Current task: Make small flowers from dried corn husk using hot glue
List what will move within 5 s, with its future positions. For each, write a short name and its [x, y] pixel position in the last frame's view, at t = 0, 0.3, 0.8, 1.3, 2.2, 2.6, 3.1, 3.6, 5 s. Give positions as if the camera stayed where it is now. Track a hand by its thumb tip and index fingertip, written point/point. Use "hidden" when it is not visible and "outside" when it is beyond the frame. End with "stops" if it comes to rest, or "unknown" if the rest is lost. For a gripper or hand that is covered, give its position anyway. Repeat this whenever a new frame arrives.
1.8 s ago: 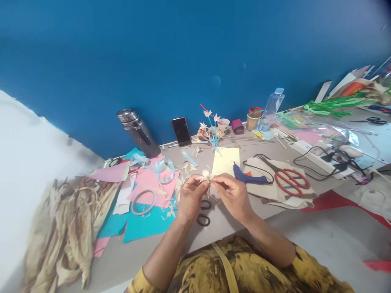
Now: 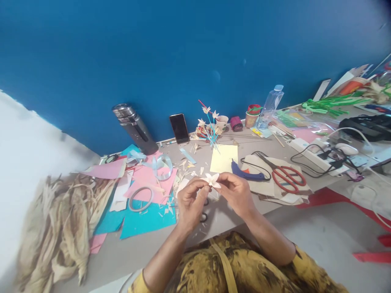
small cream corn husk flower: [211, 181] [212, 183] [214, 188] [214, 191] [213, 189] [214, 191] [214, 191] [202, 178] [201, 177]
left hand: [208, 187]/[210, 190] [210, 189]/[210, 191] [211, 192]/[214, 194] [211, 194]/[215, 196] [211, 194]/[213, 198] [212, 195]/[216, 199] [211, 195]/[215, 198] [208, 187]/[204, 189] [203, 183]/[201, 188]
right hand: [213, 184]/[213, 185] [212, 187]/[214, 186] [213, 191]/[215, 189] [214, 194]/[216, 191] [213, 193]/[216, 191] [213, 195]/[216, 192] [214, 196]/[216, 192] [212, 185]/[210, 185] [200, 191]/[205, 192]

